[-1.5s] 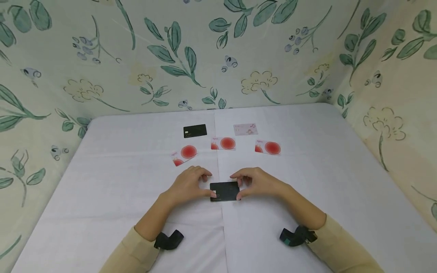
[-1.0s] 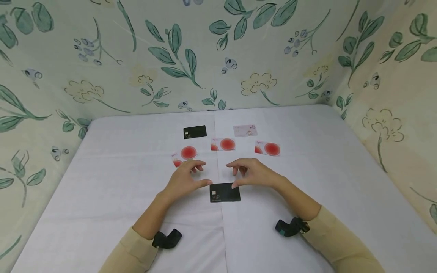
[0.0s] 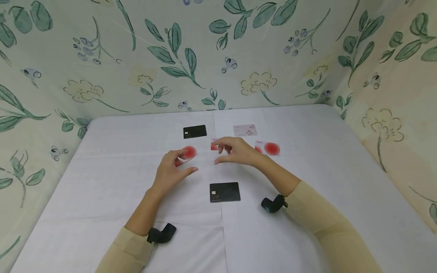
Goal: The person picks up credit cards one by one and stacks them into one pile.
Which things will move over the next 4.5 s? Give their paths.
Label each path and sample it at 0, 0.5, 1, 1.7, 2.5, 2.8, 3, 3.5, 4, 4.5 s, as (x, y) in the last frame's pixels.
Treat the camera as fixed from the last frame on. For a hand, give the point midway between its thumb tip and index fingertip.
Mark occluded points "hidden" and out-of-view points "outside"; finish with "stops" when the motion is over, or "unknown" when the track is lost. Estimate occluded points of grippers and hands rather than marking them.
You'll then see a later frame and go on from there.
white card with red circle: (185, 155) (185, 155) (185, 155) (183, 156) (183, 155) (183, 155) (184, 155) (186, 155) (192, 158) (198, 162)
left hand: (194, 160) (184, 156) (178, 159) (176, 160) (176, 159) (177, 159) (179, 159) (181, 161) (187, 163) (192, 166)
right hand: (217, 154) (211, 150) (203, 145) (193, 151) (194, 152) (194, 151) (195, 152) (199, 153) (206, 158) (213, 164)

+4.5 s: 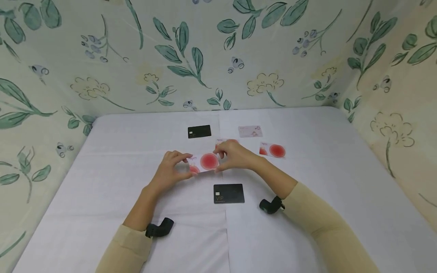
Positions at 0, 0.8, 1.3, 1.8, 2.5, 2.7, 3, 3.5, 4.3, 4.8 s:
white card with red circle: (203, 163) (216, 171) (224, 179) (228, 186) (228, 190) (228, 191) (227, 191) (228, 193) stops
left hand: (197, 166) (209, 174) (216, 181) (219, 188) (220, 193) stops
right hand: (218, 164) (231, 173) (239, 182) (243, 190) (243, 194) stops

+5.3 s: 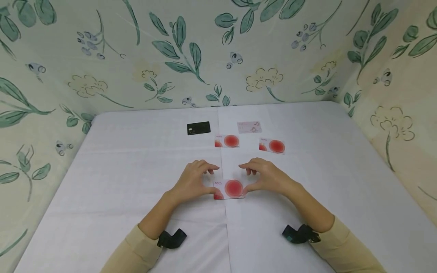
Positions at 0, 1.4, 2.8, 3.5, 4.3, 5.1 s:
left hand: (222, 182) (243, 166) (274, 149) (276, 141) (270, 145) (271, 146)
right hand: (244, 181) (276, 153) (296, 138) (297, 137) (289, 141) (287, 148)

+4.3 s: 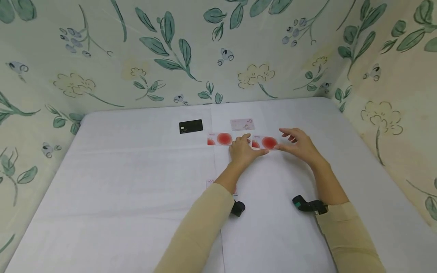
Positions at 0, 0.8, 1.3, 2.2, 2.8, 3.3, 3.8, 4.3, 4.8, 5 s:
white card with red circle: (264, 143) (264, 143) (265, 145) (265, 146) (266, 145) (271, 146) (273, 147) (268, 150) (261, 151) (257, 152)
left hand: (262, 143) (263, 143) (262, 143) (260, 145) (261, 144) (265, 145) (268, 147) (263, 150) (255, 151) (250, 152)
right hand: (281, 139) (279, 145) (279, 147) (280, 147) (279, 145) (282, 147) (286, 149) (281, 152) (274, 153) (270, 154)

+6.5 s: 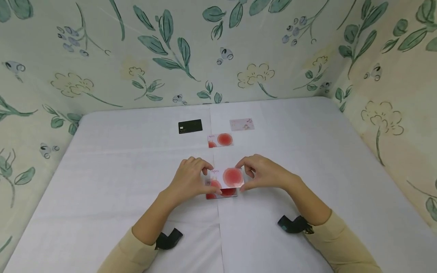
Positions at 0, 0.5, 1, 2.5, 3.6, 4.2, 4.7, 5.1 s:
white card with red circle: (227, 178) (223, 185) stops
left hand: (219, 182) (214, 188) (214, 191) (213, 191) (205, 167) (206, 154) (210, 145) (212, 140)
right hand: (242, 182) (237, 188) (236, 191) (236, 190) (238, 164) (237, 151) (232, 141) (232, 140)

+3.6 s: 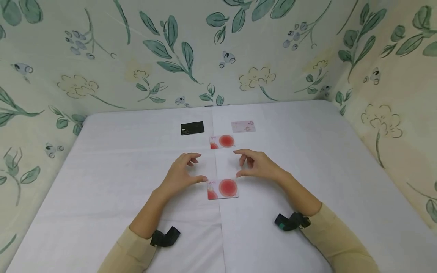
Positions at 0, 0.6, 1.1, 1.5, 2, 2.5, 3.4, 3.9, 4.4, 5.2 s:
white card with red circle: (222, 142) (222, 142) (222, 142) (222, 142) (222, 143) (223, 144) (222, 147) (222, 149) (222, 152) (221, 159)
left hand: (207, 168) (208, 155) (212, 147) (214, 142) (215, 141) (216, 143) (214, 146) (213, 148) (212, 153) (209, 162)
right hand: (239, 166) (238, 152) (234, 143) (233, 142) (233, 143) (233, 144) (233, 148) (233, 150) (234, 153) (235, 162)

